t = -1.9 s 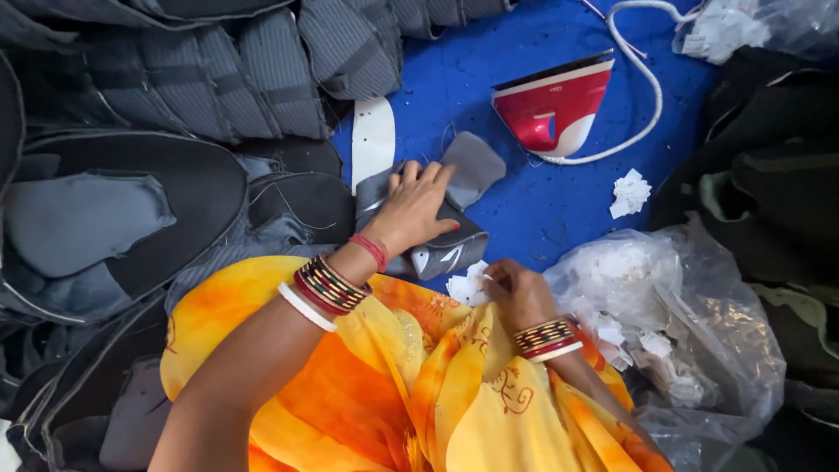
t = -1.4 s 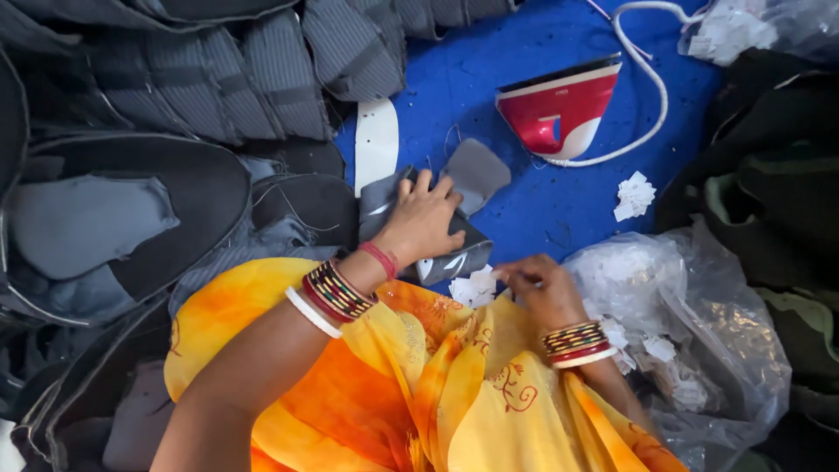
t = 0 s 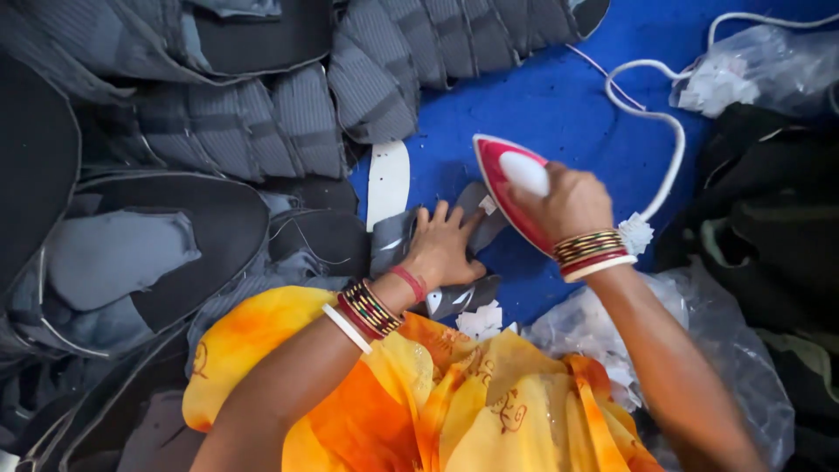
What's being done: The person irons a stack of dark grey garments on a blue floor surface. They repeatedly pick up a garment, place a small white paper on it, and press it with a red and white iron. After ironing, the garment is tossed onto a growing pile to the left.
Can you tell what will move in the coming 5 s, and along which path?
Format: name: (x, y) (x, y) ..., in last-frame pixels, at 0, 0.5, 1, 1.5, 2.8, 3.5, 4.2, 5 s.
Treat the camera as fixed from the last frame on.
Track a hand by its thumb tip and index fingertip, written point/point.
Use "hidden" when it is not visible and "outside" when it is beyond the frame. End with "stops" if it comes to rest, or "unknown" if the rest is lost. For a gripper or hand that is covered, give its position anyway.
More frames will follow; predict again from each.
red and white iron: (519, 187) (510, 176) (488, 189) (501, 188) (557, 153) (591, 138) stops
grey shoe upper: (439, 256) (439, 252) (437, 255) (448, 256) (420, 260) hidden hidden hidden
small white label: (488, 205) (488, 205) hidden hidden (476, 249) hidden hidden hidden
stack of nested grey shoe uppers: (111, 420) (111, 420) (111, 420) (111, 420) (111, 420) (111, 420) (107, 441) (130, 468)
left hand: (479, 269)/(479, 210) (474, 261)/(463, 245) (474, 266)/(456, 250) (457, 275)/(411, 210) (420, 237)/(411, 194) outside outside outside
right hand: (508, 187)/(547, 178) (493, 169)/(525, 162) (473, 182)/(509, 175) (481, 172)/(517, 168) (543, 198)/(582, 172) (581, 294)/(574, 283) (153, 369)/(147, 310) outside/(175, 465)

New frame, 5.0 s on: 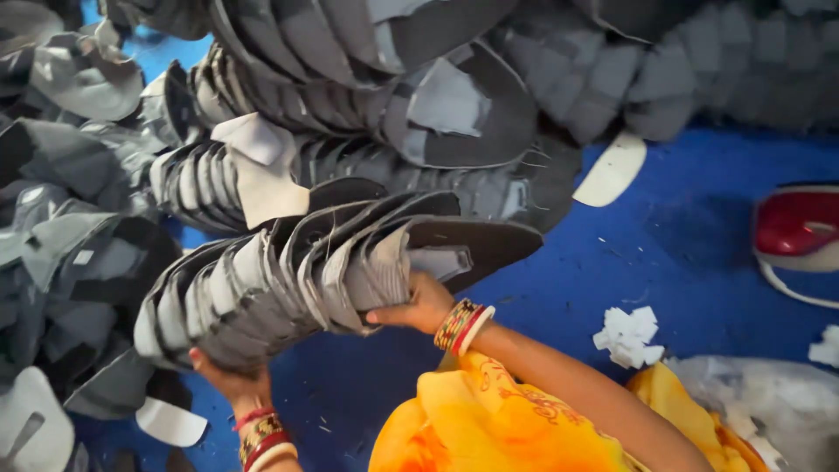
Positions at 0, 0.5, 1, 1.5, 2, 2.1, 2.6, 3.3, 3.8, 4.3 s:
stack of nested grey shoe uppers: (315, 282) (529, 189) outside outside outside outside outside stops
grey shoe upper: hidden hidden hidden outside outside outside outside outside (665, 230) (574, 323)
left hand: (192, 356)/(206, 326) (332, 164)/(358, 144) (656, 79)/(671, 54) (677, 143)/(659, 125) (687, 91)/(677, 124) (693, 114)/(680, 157) (685, 199)/(694, 195) (677, 175)/(689, 178) (621, 188)/(614, 203) (718, 269)/(703, 244)
right hand: (374, 320)/(372, 291) (638, 342)/(648, 271) outside outside outside outside outside outside (651, 306)/(659, 270) (610, 297)/(603, 275)

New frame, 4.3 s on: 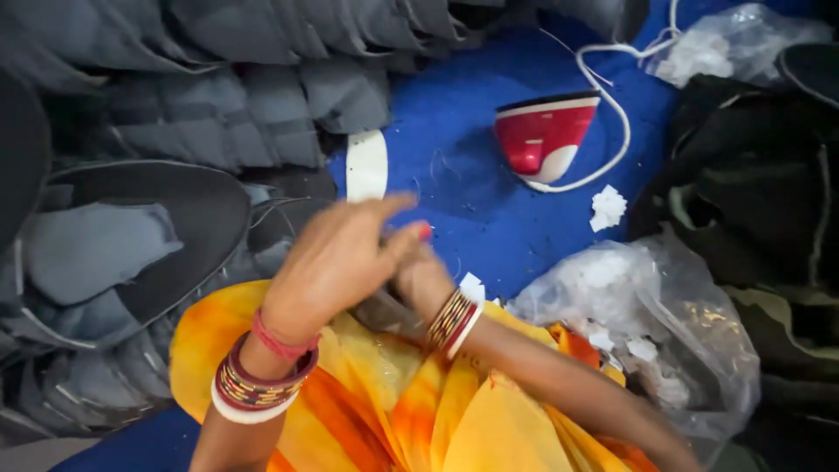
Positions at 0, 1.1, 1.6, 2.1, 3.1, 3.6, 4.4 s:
red and white iron: (544, 136) (544, 136) (544, 136) (544, 136) (544, 136) (545, 129) (479, 161)
grey shoe upper: (387, 302) (421, 226) (420, 230) (412, 232) stops
small white label: hidden hidden (521, 217) (464, 187) (456, 178) stops
left hand: (421, 233)/(408, 203) (453, 231)/(445, 204) (457, 242)/(440, 181) (452, 244)/(442, 193) (459, 245)/(448, 182) (461, 244)/(448, 181) (461, 243)/(442, 194)
right hand: (399, 258)/(383, 242) (623, 218)/(628, 209) (538, 221)/(535, 206) (474, 188)/(470, 181) (463, 175)/(464, 170) (532, 167)/(574, 155) (458, 163)/(500, 156)

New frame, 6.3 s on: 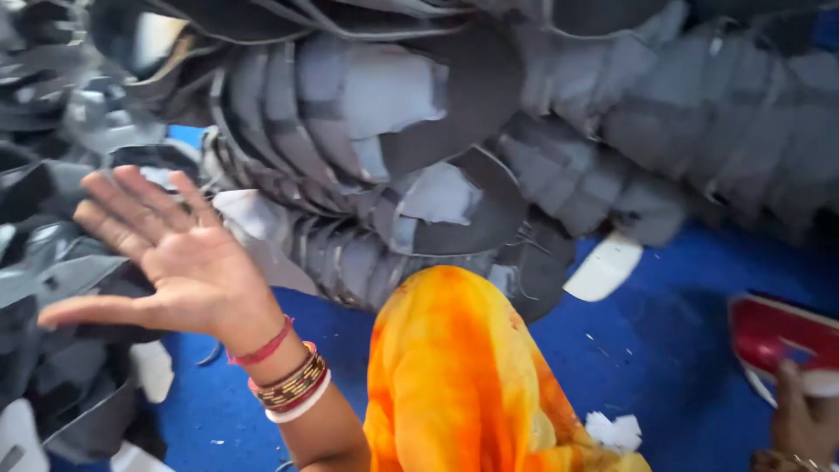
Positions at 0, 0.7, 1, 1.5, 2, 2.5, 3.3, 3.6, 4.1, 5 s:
red and white iron: (787, 344) (820, 364) stops
grey shoe upper: hidden outside outside (648, 331) (584, 377) (622, 359) (626, 368) (627, 367) (617, 366) (603, 368)
small white label: hidden hidden hidden hidden hidden hidden outside outside outside (663, 347)
left hand: (73, 314)/(90, 210) (624, 294)/(634, 294) (634, 295)/(641, 291) (574, 278)/(595, 269) (702, 328)/(721, 276) (641, 398)/(653, 373) (644, 399)/(656, 378) (645, 399)/(658, 378) (643, 399)/(655, 364) (639, 398)/(667, 343)
right hand: (795, 390)/(797, 397) outside outside (668, 447)/(656, 417) (579, 388)/(595, 352) outside outside outside outside (680, 351)/(683, 348)

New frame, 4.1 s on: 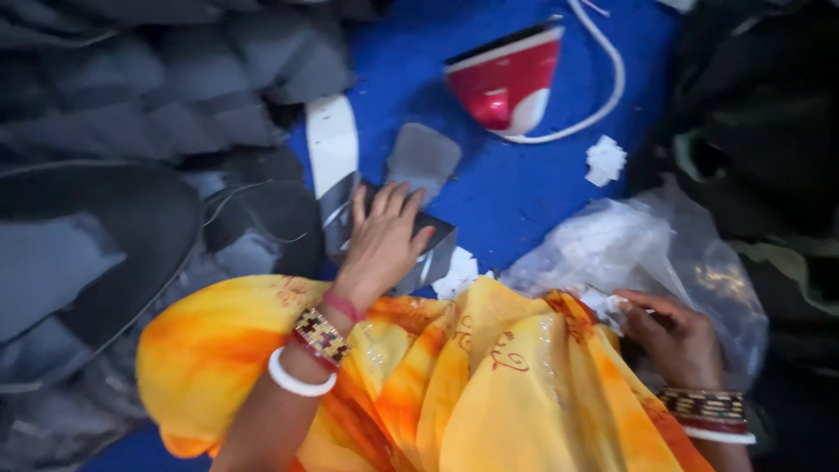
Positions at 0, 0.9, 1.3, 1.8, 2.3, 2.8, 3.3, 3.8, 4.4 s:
red and white iron: (505, 81) (505, 81) (505, 81) (500, 134) (496, 171) (461, 163) (421, 154) (423, 183) (421, 182)
grey shoe upper: (393, 220) (385, 233) (386, 235) (385, 232) (383, 232) (383, 233) (379, 237) (380, 245) (386, 247)
small white label: (616, 304) (423, 164) (422, 164) (422, 164) (422, 164) (422, 164) hidden hidden hidden
left hand: (430, 228)/(418, 189) (429, 229)/(411, 164) (427, 224)/(410, 163) (427, 227)/(408, 165) (426, 225)/(407, 162) (426, 225)/(405, 171) (425, 232)/(400, 225) (423, 245)/(394, 203) (403, 251)/(342, 173)
right hand: (625, 308)/(619, 295) (431, 159)/(431, 153) (461, 168)/(468, 157) (498, 147)/(526, 128) (470, 197)/(500, 167) (447, 159)/(480, 136) (404, 148)/(442, 127) (414, 179)/(451, 156) (413, 168)/(447, 145)

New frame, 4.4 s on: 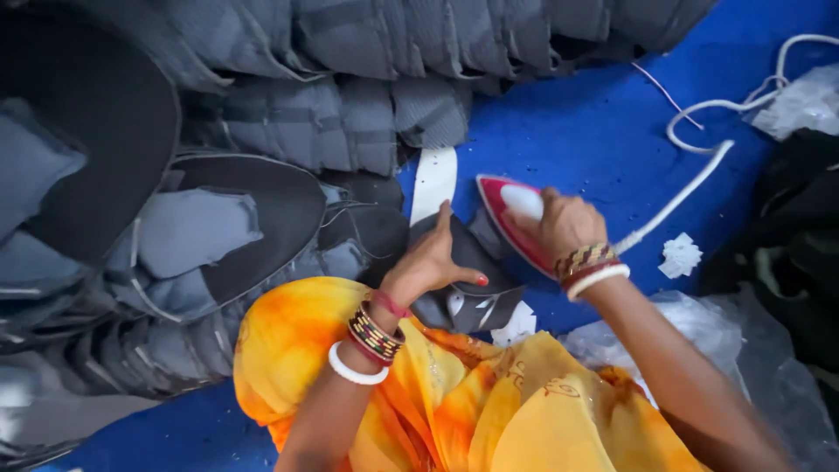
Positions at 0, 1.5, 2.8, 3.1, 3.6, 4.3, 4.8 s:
red and white iron: (524, 223) (653, 206) stops
grey shoe upper: hidden hidden (457, 224) (457, 218) (417, 294) (478, 263) (477, 265)
left hand: (482, 280)/(443, 199) (453, 212)/(463, 195) (417, 194)/(412, 222) (416, 205)/(415, 204) (445, 222)/(440, 153) (498, 274)/(503, 243) (499, 277)/(503, 247)
right hand: (509, 210)/(542, 198) (765, 11)/(758, 28) (506, 259)/(506, 227) (485, 266)/(486, 233) (428, 304)/(443, 267) (668, 391)/(666, 380) (672, 395)/(675, 390)

